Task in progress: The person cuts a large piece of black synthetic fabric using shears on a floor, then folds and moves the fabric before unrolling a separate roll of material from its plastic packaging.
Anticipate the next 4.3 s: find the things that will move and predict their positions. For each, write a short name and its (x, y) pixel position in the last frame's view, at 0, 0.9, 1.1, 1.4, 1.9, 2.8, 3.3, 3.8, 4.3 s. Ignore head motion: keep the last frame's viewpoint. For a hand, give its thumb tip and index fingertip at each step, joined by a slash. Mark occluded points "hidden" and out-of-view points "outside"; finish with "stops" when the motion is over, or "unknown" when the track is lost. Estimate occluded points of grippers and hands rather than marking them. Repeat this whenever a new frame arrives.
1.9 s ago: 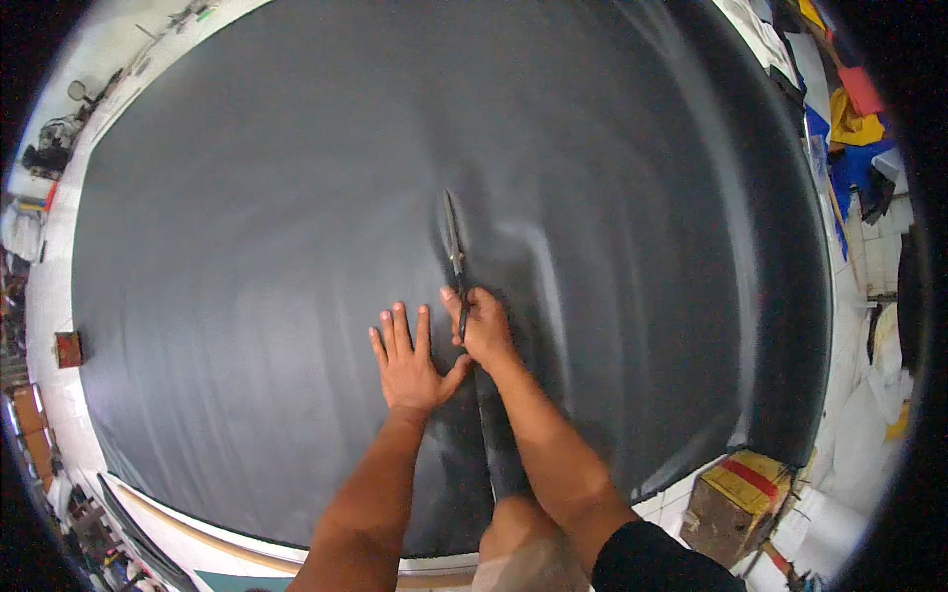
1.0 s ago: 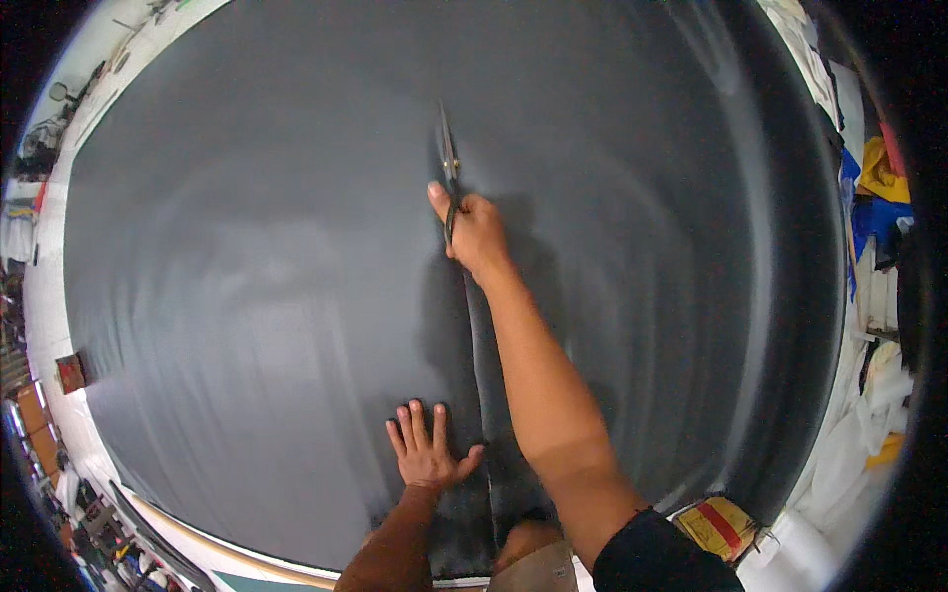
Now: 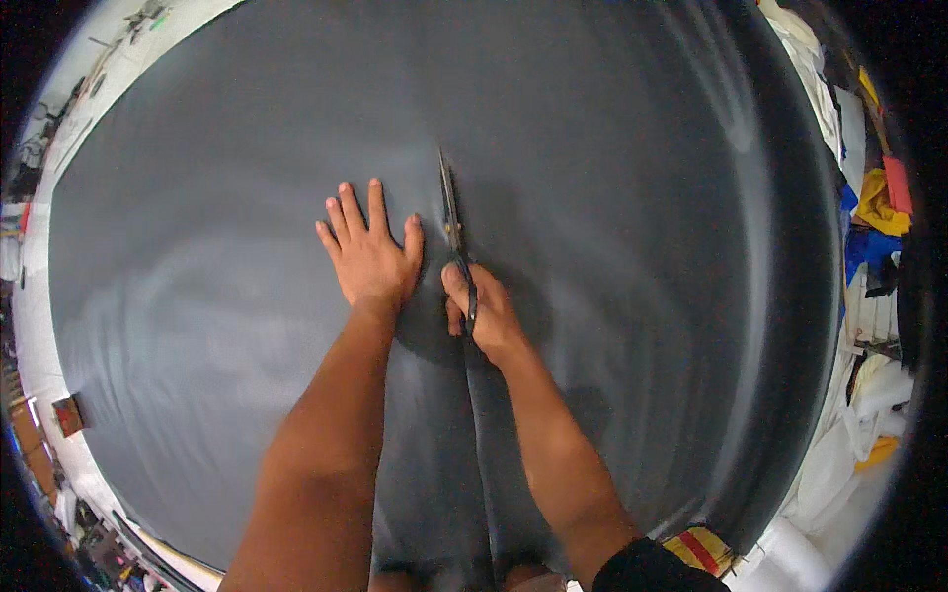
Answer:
black-handled metal shears: (455, 241) (404, 8) outside outside (440, 28) (628, 449) (625, 573) outside outside
left hand: (409, 218)/(371, 181) (414, 245)/(376, 205) (418, 252)/(380, 213) (424, 263)/(387, 228) unknown
right hand: (442, 269)/(451, 294) (399, 67)/(416, 106) (396, 38)/(413, 72) outside/(405, 21) (466, 153)/(474, 163) (540, 438)/(577, 426) (570, 524)/(583, 512) (558, 582)/(561, 579) (561, 573)/(563, 569)

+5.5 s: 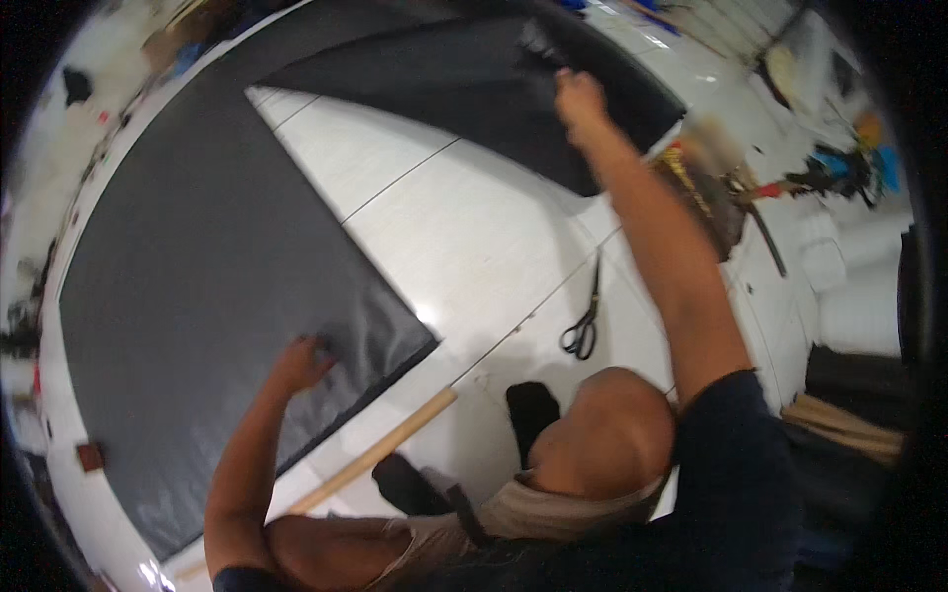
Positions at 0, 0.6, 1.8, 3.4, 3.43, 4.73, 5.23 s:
large black synthetic fabric sheet: (452, 67) (426, 85) hidden hidden hidden hidden (52, 401)
left hand: (335, 360)/(327, 340) (371, 305)/(366, 300) unknown
right hand: (557, 80)/(559, 88) (468, 166)/(472, 180) unknown

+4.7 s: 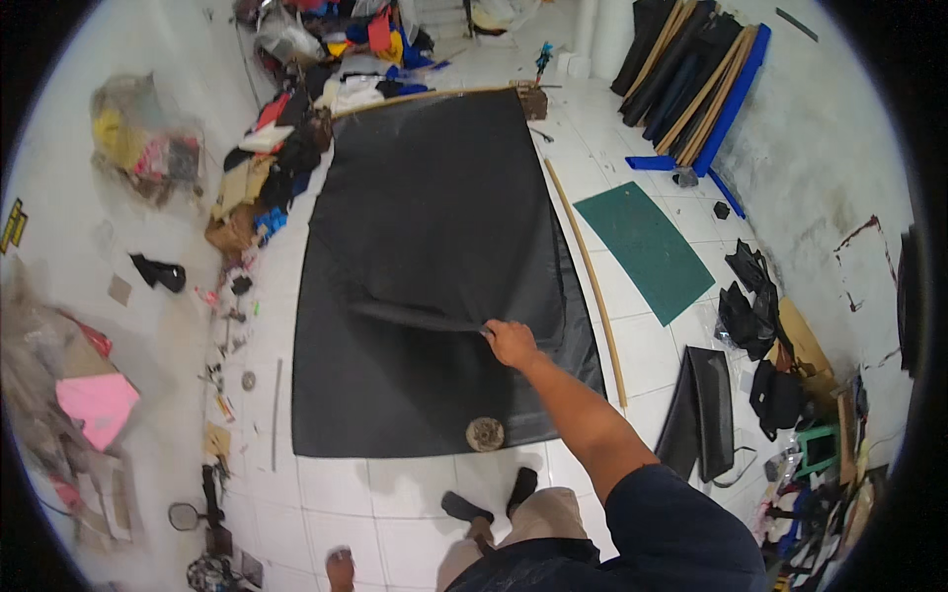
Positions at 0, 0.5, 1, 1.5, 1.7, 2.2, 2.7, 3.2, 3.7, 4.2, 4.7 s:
large black synthetic fabric sheet: (437, 207) (466, 296) (494, 300) (461, 309) (452, 315) (438, 337) (443, 348) (449, 350) (435, 353) (441, 353) (462, 349)
left hand: (358, 546)/(356, 547) (441, 390)/(442, 395) (441, 356)/(440, 355) (394, 372)/(386, 370) (379, 376)/(376, 373) (374, 401)/(371, 398) (413, 427)/(408, 425) (433, 430)/(433, 427) (359, 412)/(355, 414) (374, 434)/(375, 430) (375, 429)/(374, 426)
right hand: (502, 338)/(505, 331) (540, 393)/(541, 386) (544, 389)/(544, 384) (528, 389)/(529, 382) (506, 397)/(508, 391) (500, 423)/(503, 414) (547, 428)/(551, 422) (575, 430)/(580, 426) (566, 432)/(568, 426) (590, 404)/(589, 399) (627, 395)/(630, 389)

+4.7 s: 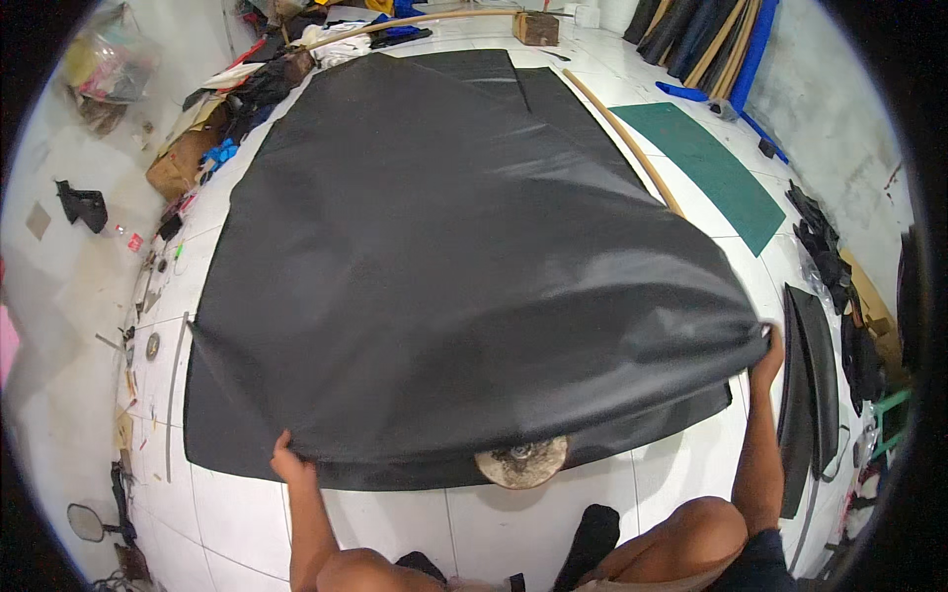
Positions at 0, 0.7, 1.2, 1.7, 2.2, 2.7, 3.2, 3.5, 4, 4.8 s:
large black synthetic fabric sheet: (437, 252) (476, 198) (473, 261) (455, 251) (446, 251) (449, 252) (487, 270) (478, 274) (471, 249) (456, 240)
left hand: (277, 433)/(281, 429) (257, 368)/(260, 367) (284, 417)/(283, 414) (284, 436)/(285, 431) (241, 464)/(237, 455) (196, 480)/(201, 476) (262, 486)/(263, 470) (245, 483)/(246, 474) (259, 455)/(263, 446) (296, 422)/(296, 428)
right hand: (748, 338)/(752, 326) (740, 175)/(741, 170) (726, 336)/(724, 326) (734, 370)/(732, 364) (704, 356)/(674, 361) (693, 317)/(662, 334) (703, 256)/(702, 260) (718, 344)/(715, 351) (678, 225)/(682, 229) (694, 364)/(685, 373)

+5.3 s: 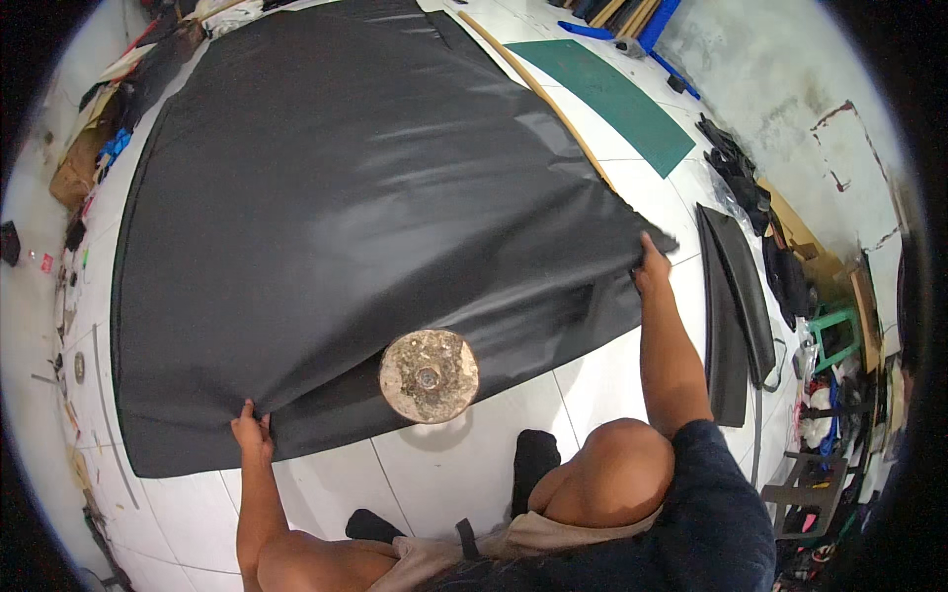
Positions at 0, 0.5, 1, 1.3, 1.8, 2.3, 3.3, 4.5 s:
large black synthetic fabric sheet: (355, 185) (309, 235) (306, 252) (342, 249) (371, 222) (387, 211) (400, 225) (397, 239)
red metal can with crusty top: (428, 376) (402, 381) (431, 428) (440, 472) stops
left hand: (240, 405)/(240, 412) (247, 398)/(255, 410) (251, 402)/(260, 416) (248, 405)/(255, 414) (236, 408)/(242, 414) (184, 427)/(184, 423) (231, 465)/(219, 450) (217, 462)/(220, 458)
right hand: (627, 238)/(632, 249) (418, 385)/(409, 345) (447, 440)/(453, 417) (453, 489)/(452, 464) (557, 288)/(565, 295) (591, 286)/(592, 295) (612, 306)/(618, 309) (618, 303)/(629, 294)

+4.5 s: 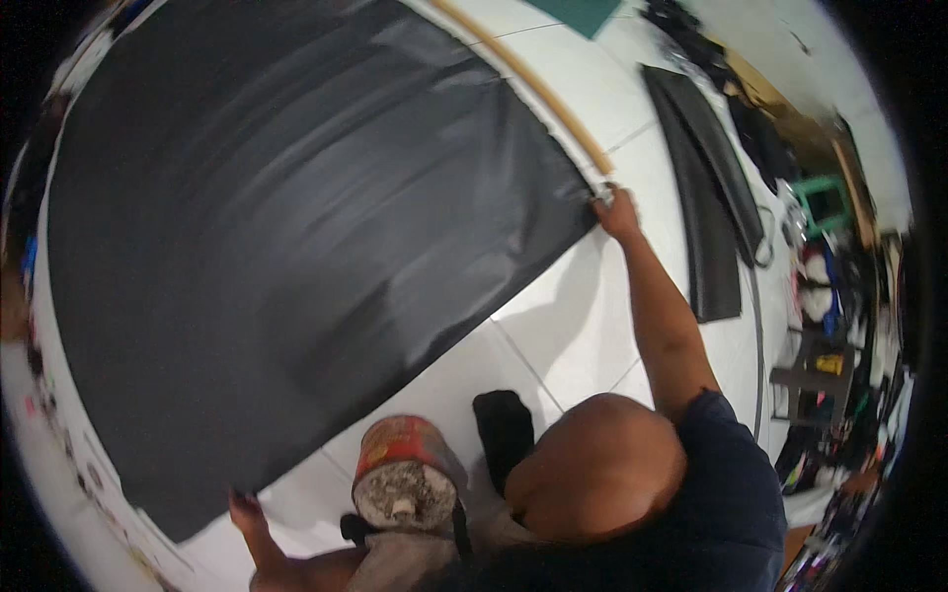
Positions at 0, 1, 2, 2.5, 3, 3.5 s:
large black synthetic fabric sheet: (289, 207) (145, 378) (158, 369) (152, 352) (280, 174) (280, 174)
left hand: (229, 491)/(230, 484) (154, 528)/(156, 531) (186, 526)/(194, 541) (183, 500)/(172, 507) (184, 494)/(167, 494) (307, 464)/(283, 441)
right hand: (588, 198)/(600, 184) (469, 337)/(452, 290) (498, 326)/(472, 284) (485, 343)/(472, 284) (461, 359)/(446, 299) (442, 351)/(428, 311)

